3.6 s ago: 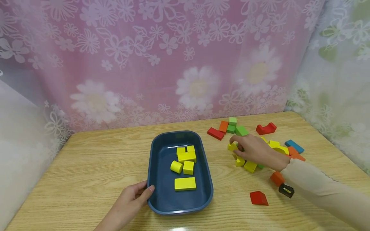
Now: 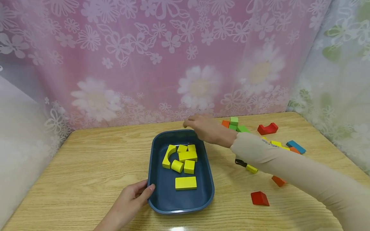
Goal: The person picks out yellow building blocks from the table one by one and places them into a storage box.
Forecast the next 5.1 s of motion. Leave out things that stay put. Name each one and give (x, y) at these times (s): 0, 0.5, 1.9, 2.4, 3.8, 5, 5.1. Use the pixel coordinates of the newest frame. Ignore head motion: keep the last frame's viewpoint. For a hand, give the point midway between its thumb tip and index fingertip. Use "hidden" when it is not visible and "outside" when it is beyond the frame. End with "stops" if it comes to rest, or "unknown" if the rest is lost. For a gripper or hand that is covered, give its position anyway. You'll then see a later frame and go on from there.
yellow cylinder block: hidden hidden (263, 139) (249, 130) (170, 156) stops
right hand: (193, 129) (251, 130) (263, 142) (247, 131) (171, 159) (270, 140) (273, 142)

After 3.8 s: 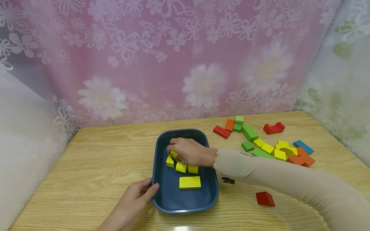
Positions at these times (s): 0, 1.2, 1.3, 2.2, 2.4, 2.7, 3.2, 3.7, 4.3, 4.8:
yellow arch block: (288, 150) (288, 150) (288, 150) (283, 147) (281, 145) (264, 142) (217, 151) (185, 191) (187, 196) (188, 194)
right hand: (176, 157) (276, 139) (279, 141) (285, 149) (284, 145) (272, 142) (226, 154) (190, 191) (188, 188) (248, 144)

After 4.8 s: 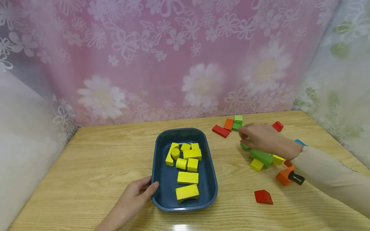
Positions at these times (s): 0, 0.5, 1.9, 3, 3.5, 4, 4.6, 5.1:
flat yellow square block: (281, 144) (280, 143) (226, 136) (200, 176) stops
right hand: (247, 143) (288, 148) (235, 142) (207, 178) (204, 176) (222, 145) (272, 146) (277, 151)

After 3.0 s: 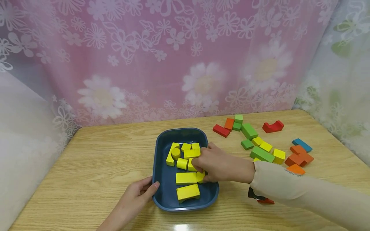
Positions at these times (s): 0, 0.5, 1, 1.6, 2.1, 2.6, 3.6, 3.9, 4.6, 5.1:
yellow cube block: (279, 156) (279, 156) (279, 156) (279, 156) (279, 156) (279, 156) (212, 148) (180, 166) (166, 171) (167, 175)
right hand: (207, 178) (205, 176) (223, 144) (272, 146) (278, 151) (274, 154) (211, 147) (179, 167) (166, 173) (169, 176)

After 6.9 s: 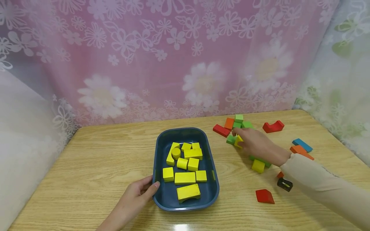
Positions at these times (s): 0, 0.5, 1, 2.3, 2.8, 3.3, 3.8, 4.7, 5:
yellow cube block: (239, 141) (218, 138) (190, 155) (165, 187) (167, 185) stops
right hand: (239, 141) (219, 140) (193, 156) (166, 189) (173, 171) (214, 144) (251, 134) (254, 136) (256, 138)

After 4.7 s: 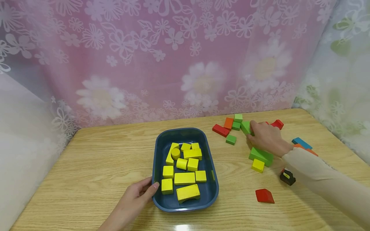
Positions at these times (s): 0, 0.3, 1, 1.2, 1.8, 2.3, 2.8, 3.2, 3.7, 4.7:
flat yellow square block: hidden hidden (236, 136) (223, 140) (203, 157) (202, 161) (200, 164) stops
right hand: (254, 135) (255, 137) (235, 139) (221, 140) (203, 160) (203, 166) (203, 165) (215, 153) (248, 154) (254, 165)

